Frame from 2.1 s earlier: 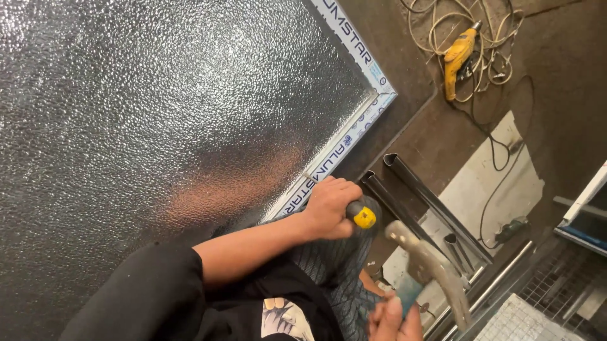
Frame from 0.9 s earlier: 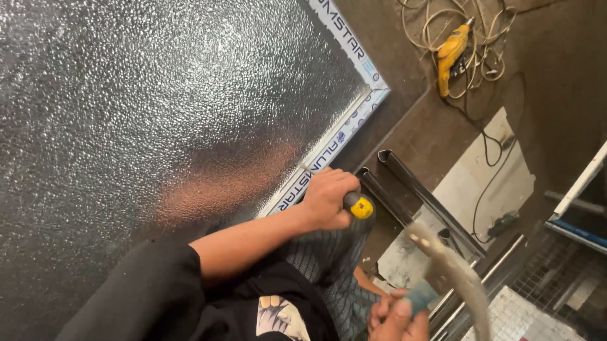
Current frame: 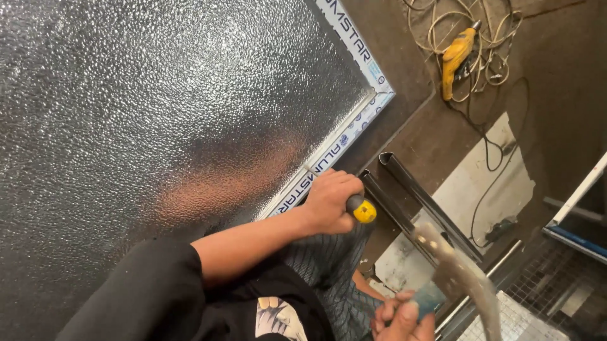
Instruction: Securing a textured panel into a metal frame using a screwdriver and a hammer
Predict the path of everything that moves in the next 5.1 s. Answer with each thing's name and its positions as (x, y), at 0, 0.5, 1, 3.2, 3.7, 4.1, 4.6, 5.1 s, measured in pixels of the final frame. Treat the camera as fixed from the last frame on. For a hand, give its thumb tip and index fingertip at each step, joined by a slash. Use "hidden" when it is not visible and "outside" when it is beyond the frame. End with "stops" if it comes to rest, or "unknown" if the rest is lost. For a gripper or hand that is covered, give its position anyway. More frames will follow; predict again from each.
screwdriver with black and yellow handle: (356, 205) (355, 213) (352, 217) (336, 236) (329, 243) (327, 243) (327, 241) (372, 209)
claw hammer with teal handle: (432, 296) (423, 305) (419, 308) hidden hidden hidden (363, 312) (420, 317)
left hand: (348, 213)/(353, 203) (346, 219)/(351, 209) (343, 221)/(349, 212) (332, 241)/(334, 230) (332, 245)/(329, 238) (330, 243)/(327, 237) (327, 245)/(324, 236) (368, 213)/(370, 203)
right hand: (410, 301)/(400, 298) (402, 307)/(387, 304) (396, 307)/(384, 304) unknown

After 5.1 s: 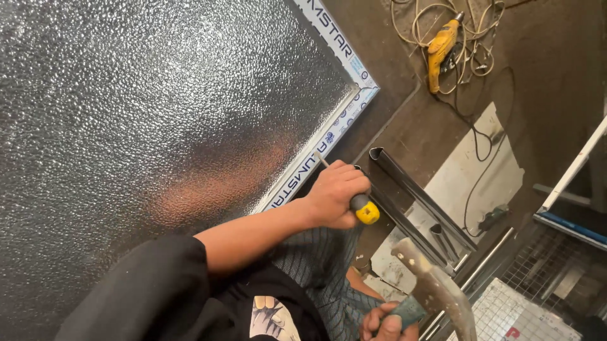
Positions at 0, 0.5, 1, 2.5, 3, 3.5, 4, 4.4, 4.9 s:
screwdriver with black and yellow handle: (359, 203) (364, 184) (364, 177) (361, 189) (357, 186) (357, 189) (353, 195) (348, 198) (382, 167)
claw hammer with teal handle: (414, 308) (424, 291) (405, 241) (443, 275) (429, 268) (419, 267) (419, 274) (431, 287) (449, 267)
left hand: (356, 208)/(357, 197) (355, 192)/(359, 179) (354, 186)/(359, 174) (351, 197)/(356, 185) (346, 194)/(351, 183) (345, 198)/(351, 186) (341, 203)/(346, 191) (337, 206)/(343, 194) (372, 174)/(377, 162)
right hand: (392, 313)/(382, 308) (406, 300)/(398, 294) (391, 253)/(382, 254) (425, 281)/(410, 280) (413, 275)/(399, 275) (398, 268)/(388, 275) (402, 281)/(389, 277) (408, 292)/(404, 281) (429, 275)/(414, 272)

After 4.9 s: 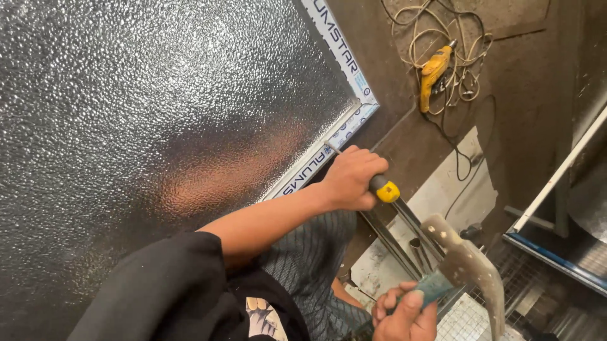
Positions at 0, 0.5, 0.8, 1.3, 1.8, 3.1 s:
screwdriver with black and yellow handle: (378, 184) (380, 172) (377, 167) (384, 170) (387, 169) (394, 155)
claw hammer with teal handle: (435, 285) (452, 276) (429, 246) (460, 273) (451, 262) (424, 216)
left hand: (368, 190)/(375, 179) (367, 182)/(373, 170) (368, 175)/(372, 166) (372, 178)/(378, 167) (377, 176)/(384, 166) (380, 165)/(388, 154)
right hand: (417, 292)/(401, 288) (431, 276)/(415, 273) (412, 255)/(397, 259) (439, 275)/(423, 270) (433, 264)/(415, 262) (411, 224)/(397, 233)

